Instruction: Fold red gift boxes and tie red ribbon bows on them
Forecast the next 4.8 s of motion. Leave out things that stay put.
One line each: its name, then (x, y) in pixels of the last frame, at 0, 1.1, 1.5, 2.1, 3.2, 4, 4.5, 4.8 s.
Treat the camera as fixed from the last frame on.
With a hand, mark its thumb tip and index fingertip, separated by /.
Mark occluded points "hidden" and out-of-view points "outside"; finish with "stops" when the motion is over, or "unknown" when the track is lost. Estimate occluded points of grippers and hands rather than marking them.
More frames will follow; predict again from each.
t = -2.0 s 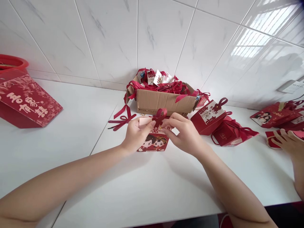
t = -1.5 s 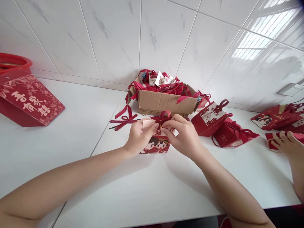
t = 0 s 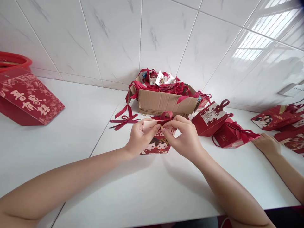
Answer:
red ribbon loop with flower fastener: (165, 118) (166, 118) (165, 120) (165, 123) (161, 125) (165, 122) (165, 118) (165, 118)
left hand: (162, 124)/(156, 133) (161, 125)/(160, 129) (161, 127)/(159, 129) (162, 125)/(162, 126) (156, 123)/(162, 131) (159, 130)/(163, 126) (162, 124)/(161, 128) (161, 124)/(161, 127)
right hand: (165, 129)/(163, 131) (165, 129)/(166, 132) (166, 128)/(168, 125) (167, 128)/(165, 128) (166, 132)/(162, 132) (167, 129)/(164, 127) (165, 124)/(167, 125) (164, 125)/(168, 124)

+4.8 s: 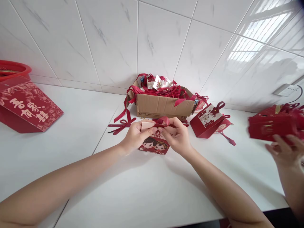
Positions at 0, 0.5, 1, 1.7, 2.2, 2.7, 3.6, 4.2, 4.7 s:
left hand: (159, 128)/(159, 131) (160, 130)/(161, 132) (161, 131)/(160, 137) (158, 133)/(155, 128) (158, 133)/(155, 127) (158, 133)/(155, 127) (158, 134)/(156, 127) stops
right hand: (162, 129)/(165, 128) (161, 131)/(162, 129) (162, 134)/(166, 133) (162, 131)/(163, 130) (162, 128)/(161, 130) (162, 130)/(162, 128) (168, 123)/(164, 118) (166, 123)/(171, 120) (161, 126)/(166, 131)

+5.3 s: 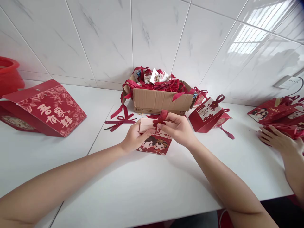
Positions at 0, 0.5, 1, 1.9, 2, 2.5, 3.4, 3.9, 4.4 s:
red gift box with cartoon couple and cream flap: (156, 137) (155, 137) (153, 138) (207, 118) (211, 117) (213, 117) (217, 117) stops
red ribbon loop with flower fastener: (161, 117) (162, 118) (165, 119) (218, 105) (223, 104) stops
red floral gift box with gold characters: (53, 110) (53, 110) (53, 110) (53, 110) (53, 110) (54, 106) (131, 141) stops
left hand: (155, 129)/(153, 122) (155, 129)/(153, 124) (154, 130)/(152, 125) (155, 142)/(157, 135) (153, 142)/(156, 135) (78, 115)/(37, 96) (122, 139)/(111, 134) (124, 140)/(114, 132) (124, 139)/(114, 132)
right hand: (157, 125)/(157, 122) (157, 125)/(157, 122) (157, 142)/(158, 130) unknown

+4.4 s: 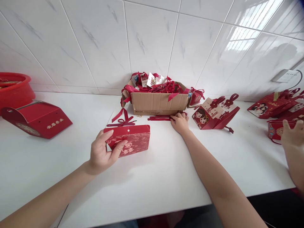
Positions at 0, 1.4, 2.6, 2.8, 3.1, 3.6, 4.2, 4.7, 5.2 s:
red floral gift box with gold characters: (129, 140) (128, 139) (147, 131) stops
red ribbon strip: (164, 118) (162, 119) (154, 91) (153, 99) hidden hidden hidden hidden hidden
left hand: (123, 139)/(112, 132) (123, 139)/(114, 125) (128, 97)/(124, 97) (127, 107)/(125, 104) (154, 114)/(150, 113) (158, 112)/(158, 121) (160, 108)/(157, 124) (162, 105)/(157, 121) (159, 102)/(156, 111)
right hand: (172, 119)/(170, 117) (170, 120)/(168, 120) (170, 100)/(171, 101) (168, 106)/(169, 106) (167, 111)/(166, 108) (171, 113)/(164, 110) (172, 116)/(164, 101) (172, 112)/(173, 108) (165, 108)/(169, 105)

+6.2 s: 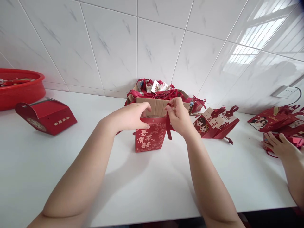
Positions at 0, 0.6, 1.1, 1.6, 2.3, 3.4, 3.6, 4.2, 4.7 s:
red ribbon strip: (168, 122) (166, 110) (167, 108) (161, 123) (160, 122) (155, 119) (154, 118) (151, 117) (147, 117)
left hand: (149, 126)/(150, 115) (148, 123)/(152, 118) (149, 118)/(150, 121) (148, 118)/(149, 120) (148, 120)/(151, 122) (150, 121)/(151, 122) (157, 125)/(152, 120) (150, 124)/(148, 119) (143, 121)/(139, 120)
right hand: (168, 107)/(169, 106) (164, 108)/(166, 108) (167, 106)/(168, 106) (160, 120)/(155, 121) (158, 120)/(154, 119) (156, 119)/(157, 121) stops

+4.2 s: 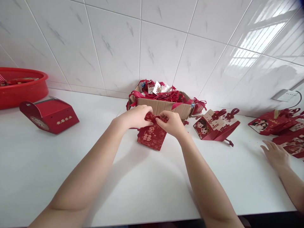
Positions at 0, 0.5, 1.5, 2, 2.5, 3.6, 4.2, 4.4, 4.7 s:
red floral gift box with gold characters: (152, 134) (154, 133) (152, 125) (151, 121) (151, 121) (151, 133) (153, 129) stops
red ribbon strip: (152, 118) (149, 118) (148, 108) (152, 111) stops
left hand: (152, 125)/(150, 119) (145, 121)/(141, 121) (150, 87)/(154, 92) (158, 104)/(155, 109) (164, 102)/(147, 113) (160, 118)/(157, 115) (160, 115)/(156, 116) (159, 116)/(156, 116) (154, 117)/(155, 117)
right hand: (158, 120)/(160, 122) (157, 120)/(160, 122) (158, 117)/(159, 120) (160, 115)/(157, 119) (161, 114)/(158, 117) (157, 117)/(156, 116) stops

